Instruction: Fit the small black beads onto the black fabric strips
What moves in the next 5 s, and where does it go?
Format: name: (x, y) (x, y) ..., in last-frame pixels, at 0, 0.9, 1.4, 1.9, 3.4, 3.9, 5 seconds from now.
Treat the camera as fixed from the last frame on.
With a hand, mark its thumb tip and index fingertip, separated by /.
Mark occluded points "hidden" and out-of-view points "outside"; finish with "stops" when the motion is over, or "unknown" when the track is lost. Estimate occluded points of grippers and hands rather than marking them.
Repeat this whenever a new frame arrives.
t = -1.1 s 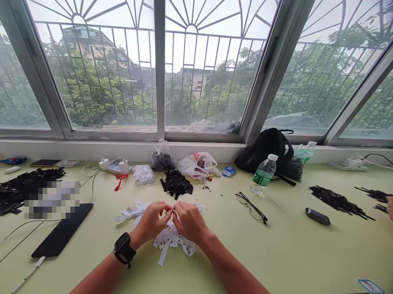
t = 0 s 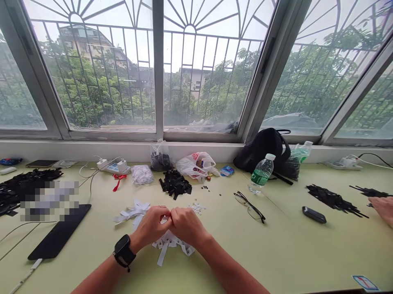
left hand: (169, 219)/(165, 225) (171, 219)/(168, 225) (175, 215)/(172, 223) (173, 217)/(166, 224) (172, 206)/(176, 208) (173, 208)/(180, 201) (157, 206)/(166, 196)
right hand: (171, 219)/(174, 221) (171, 219)/(174, 223) (174, 217)/(175, 223) (171, 218)/(173, 219) (175, 206)/(174, 206) (176, 201)/(174, 204) (194, 200)/(195, 203)

